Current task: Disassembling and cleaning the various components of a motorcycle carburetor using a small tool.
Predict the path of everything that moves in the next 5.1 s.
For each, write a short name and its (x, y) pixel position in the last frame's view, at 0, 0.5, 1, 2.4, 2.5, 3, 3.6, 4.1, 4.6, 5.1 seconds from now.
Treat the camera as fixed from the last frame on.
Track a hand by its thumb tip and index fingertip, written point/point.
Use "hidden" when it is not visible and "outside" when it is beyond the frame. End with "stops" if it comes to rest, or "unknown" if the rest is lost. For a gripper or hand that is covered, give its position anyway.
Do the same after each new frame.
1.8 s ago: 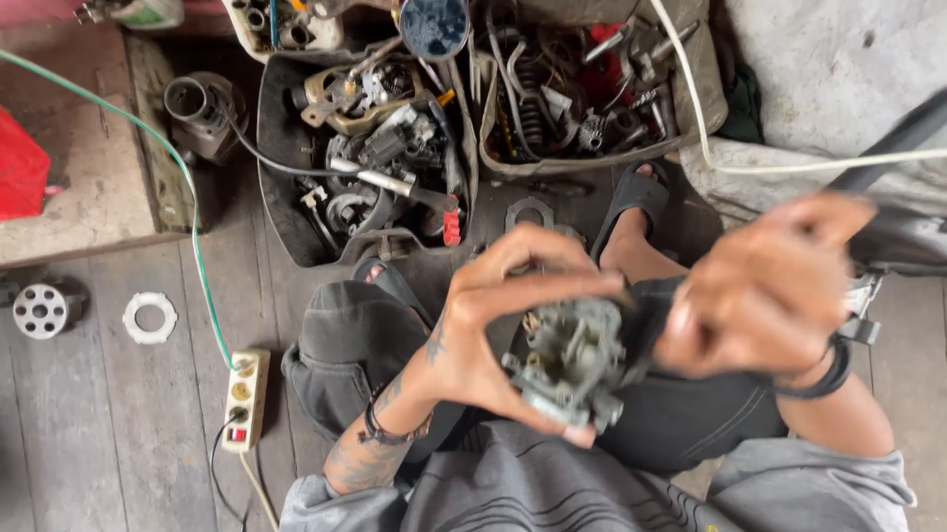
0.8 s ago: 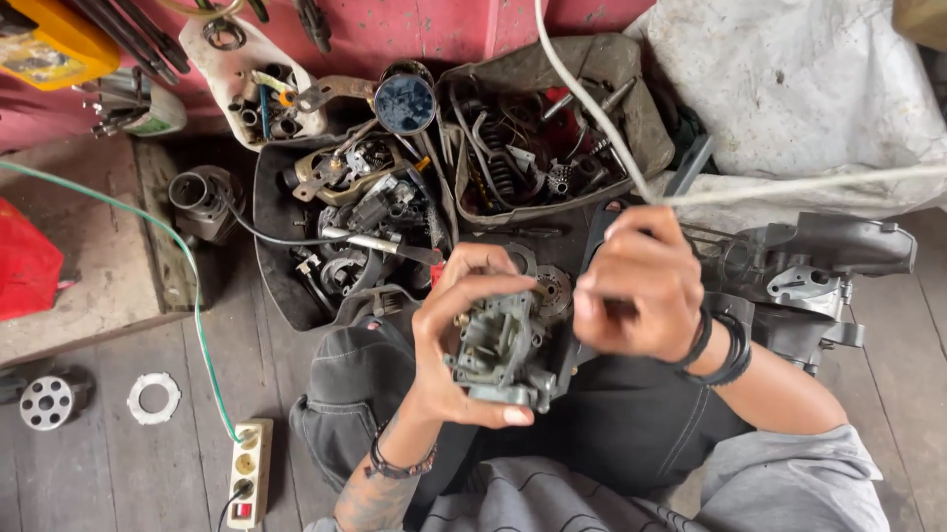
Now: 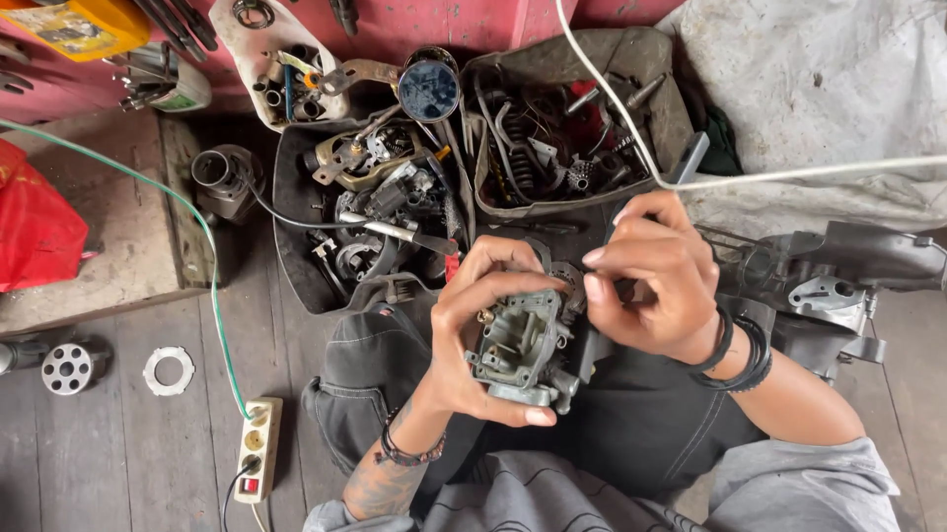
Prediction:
grey metal carburetor body: (524, 349) (524, 341) (527, 353) (535, 331) (503, 302) (472, 312) (488, 358) (481, 353) (481, 355) (475, 363)
dark grey cleaning brush: (636, 254) (627, 275) (651, 284) (630, 260) (624, 265) (590, 290) (632, 335) (639, 314) (639, 320) (627, 328)
left hand: (559, 416)/(559, 289) (550, 409)/(562, 280) (552, 425)/(568, 288) (561, 396)/(528, 256) (502, 364)/(495, 230) (450, 321)/(482, 234) (495, 379)/(506, 286) (487, 373)/(496, 280) (482, 376)/(497, 284) (473, 379)/(495, 292)
right hand: (591, 263)/(600, 254) (588, 277)/(587, 273) (602, 299)/(611, 299) (648, 226)/(647, 184) (642, 254)/(607, 238) (550, 299)/(557, 269) (586, 341)/(584, 321) (594, 320)/(591, 302) (581, 341)/(583, 326) (571, 354)/(567, 340)

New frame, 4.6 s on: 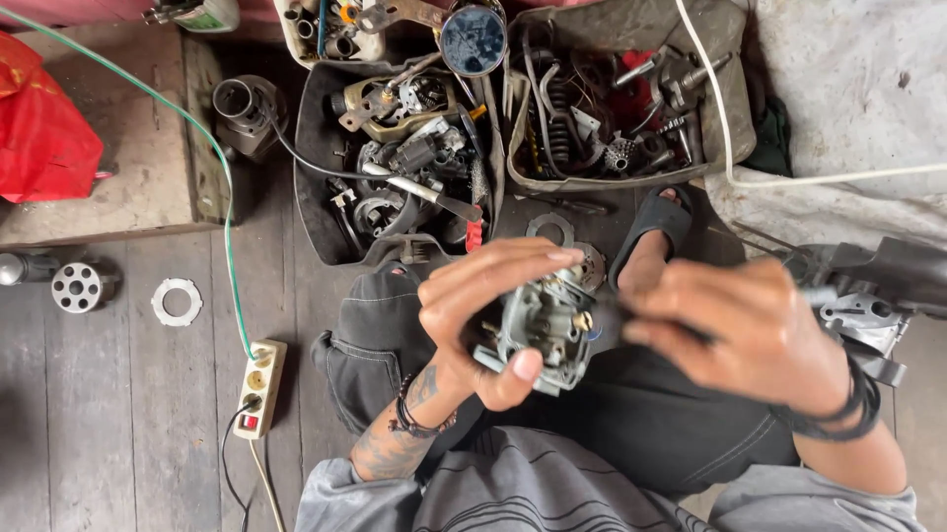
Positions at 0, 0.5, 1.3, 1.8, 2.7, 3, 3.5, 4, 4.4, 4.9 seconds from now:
grey metal carburetor body: (542, 331) (535, 338) (530, 329) (536, 325) (549, 329) (552, 335) (546, 326) (557, 341) (560, 341) (554, 325)
dark grey cleaning brush: (703, 313) (690, 321) (688, 326) (698, 280) (682, 314) (678, 314) (682, 315) (682, 319) (684, 319) (692, 319)
left hand: (544, 353)/(565, 257) (535, 355)/(561, 265) (518, 347)/(552, 261) (522, 345)/(553, 251) (577, 371)/(530, 251) (578, 375)/(536, 255) (572, 358)/(516, 248) (586, 376)/(547, 256) (590, 370)/(579, 257) (577, 346)/(530, 219)
right hand: (633, 327)/(639, 312) (621, 340)/(621, 325) (616, 341)/(618, 317) (650, 281)/(660, 261) (628, 319)/(631, 298) (631, 319)/(640, 303) (640, 328)/(644, 306) (636, 329)/(648, 308) (641, 329)/(652, 311) (657, 340)/(666, 319)

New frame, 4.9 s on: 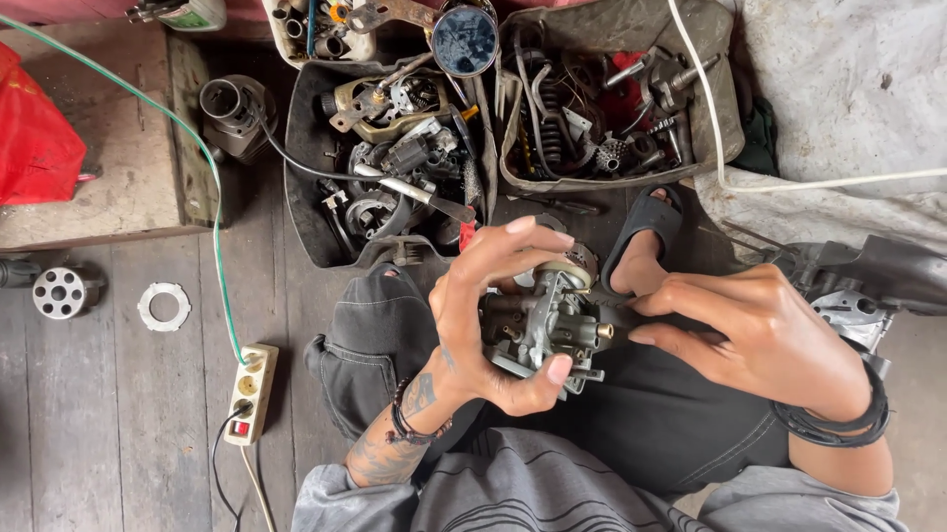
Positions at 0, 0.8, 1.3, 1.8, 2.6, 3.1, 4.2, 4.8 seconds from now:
grey metal carburetor body: (547, 328) (552, 334) (562, 347) (555, 317) (478, 276) (416, 296) (470, 272) (482, 271)
dark grey cleaning brush: (684, 318) (682, 324) (683, 322) (731, 282) (621, 258) (561, 333) (570, 333) (621, 264)
flat metal lock washer ring: (556, 349) (556, 349) (556, 349) (556, 349) (556, 349) (556, 349) (556, 349) (611, 272)
left hand: (571, 348)/(522, 221) (580, 363)/(534, 231) (583, 377)/(551, 246) (547, 323)/(537, 210) (418, 252)/(480, 188) (377, 263)/(443, 214) (418, 237)/(478, 201) (426, 241)/(491, 206)
right hand: (649, 339)/(659, 318) (649, 340)/(654, 321) (639, 334)/(648, 315) (671, 317)/(675, 295) (617, 272)/(633, 255) (616, 276)/(613, 259) (562, 333)/(554, 321) (611, 280)/(620, 277)

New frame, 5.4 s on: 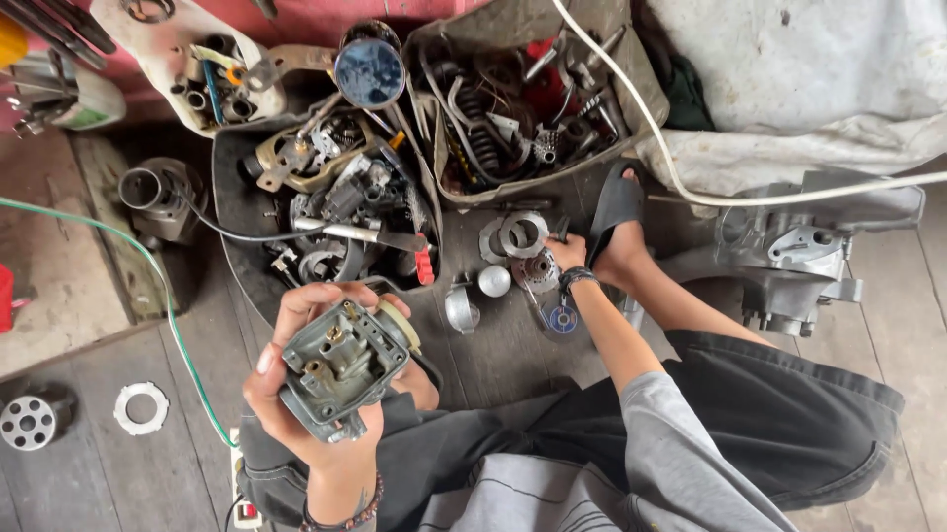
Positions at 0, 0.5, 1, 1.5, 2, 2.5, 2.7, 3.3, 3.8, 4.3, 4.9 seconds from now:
grey metal carburetor body: (343, 365) (344, 373) (344, 374) (340, 378) (337, 361) (331, 349) (336, 346) (341, 356) (350, 355) (356, 361) (391, 356)
dark grey cleaning brush: (559, 232) (548, 279) (535, 306) (552, 298) (570, 277) (565, 284) (563, 293) (563, 267) (521, 228) (521, 217) (481, 200)
cutting disc with blue label: (561, 318) (561, 318) (561, 318) (561, 318) (561, 318) (561, 318) (558, 322) (543, 307) (483, 246) (456, 275) (456, 275)
left hand: (272, 355)/(340, 292) (269, 363)/(338, 299) (269, 365)/(340, 300) (263, 366)/(334, 300) (265, 348)/(340, 291) (256, 331)/(325, 279) (261, 332)/(335, 278) (261, 351)/(330, 285) (269, 344)/(338, 289) (271, 344)/(345, 286) (314, 336)/(385, 287)
right hand: (545, 241)/(550, 240) (536, 296)/(560, 282) (533, 316)/(538, 302) (546, 307)/(553, 290) (565, 286)/(574, 280) (563, 299)/(569, 281) (564, 304)/(570, 289) (557, 285)/(563, 282) (507, 236)/(515, 233) (516, 224)/(533, 235) (497, 207)/(490, 193)

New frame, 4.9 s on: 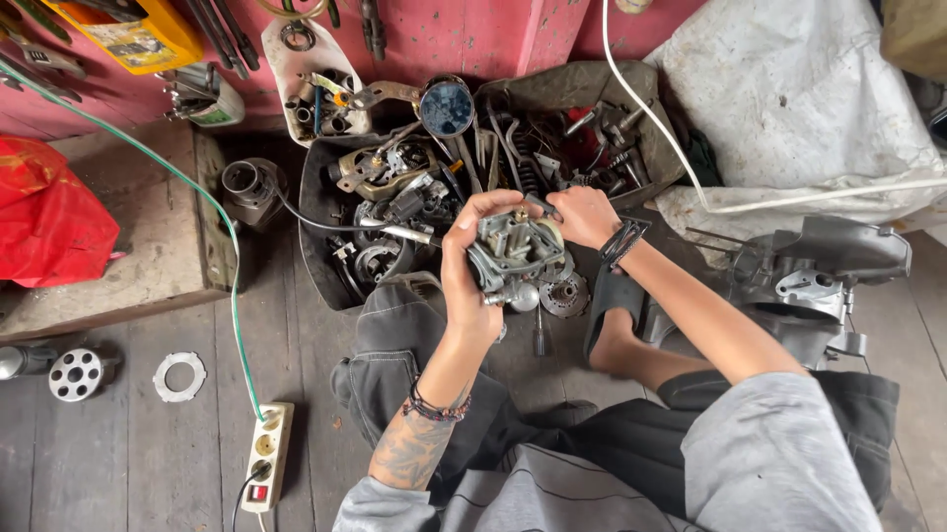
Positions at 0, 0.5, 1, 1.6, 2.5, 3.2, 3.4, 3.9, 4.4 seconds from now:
grey metal carburetor body: (515, 248) (502, 228) (560, 167) (563, 172) (533, 218) (543, 213) (545, 217) (535, 223) (523, 232)
dark grey cleaning brush: (545, 208) (561, 166) (622, 163) (626, 196) (653, 180) (655, 172) (670, 159) (654, 188) (638, 169)
left hand: (467, 218)/(517, 197) (456, 198)/(505, 179) (533, 144)/(553, 109) (540, 156)/(547, 120) (489, 219)/(525, 167) (520, 213)/(541, 162) (508, 212)/(540, 161) (517, 225)/(538, 170) (455, 228)/(535, 157)
right hand: (558, 214)/(552, 204) (574, 181)/(570, 163) (617, 171)/(613, 147) (614, 196)/(605, 183) (631, 200)/(610, 178) (583, 230)/(602, 189) (602, 212)/(625, 168) (586, 232)/(610, 185) (624, 180)/(626, 166)

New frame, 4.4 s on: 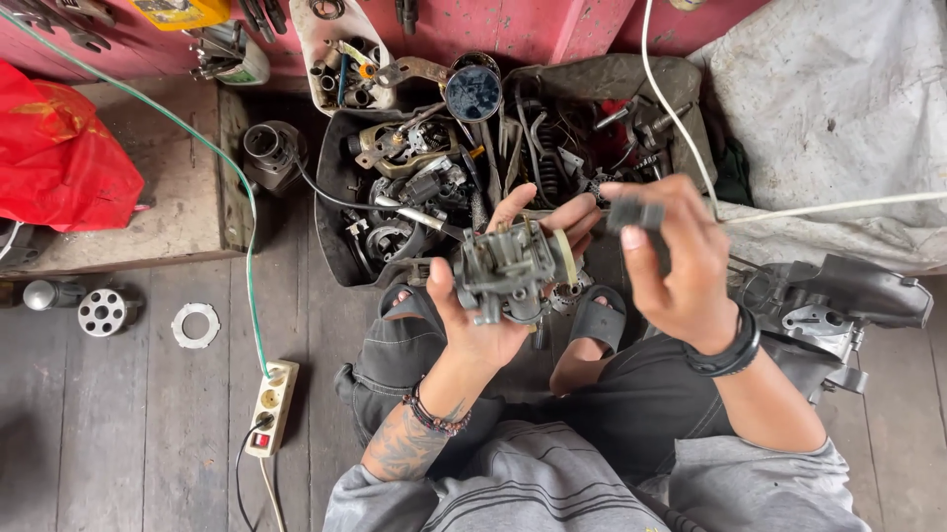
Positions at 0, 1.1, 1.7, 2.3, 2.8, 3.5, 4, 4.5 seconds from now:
grey metal carburetor body: (507, 270) (535, 270) (528, 284) (527, 287) (533, 300) (566, 323) (566, 331) (565, 334)
dark grey cleaning brush: (639, 217) (624, 285) (634, 291) (620, 303) (630, 258) (673, 257) (670, 253) (660, 259)
left hand: (436, 261)/(533, 190) (542, 316)/(536, 213) (504, 339)/(533, 230) (524, 347)/(527, 236) (514, 321)/(550, 249) (574, 331)/(595, 271) (564, 344)/(599, 284) (567, 342)/(598, 281)
right hand: (624, 226)/(627, 213) (587, 287)/(629, 289) (589, 303)/(626, 291) (581, 327)/(615, 283) (628, 245)/(624, 268) (641, 252)/(657, 278) (629, 256)/(653, 278) (624, 265)/(643, 284)

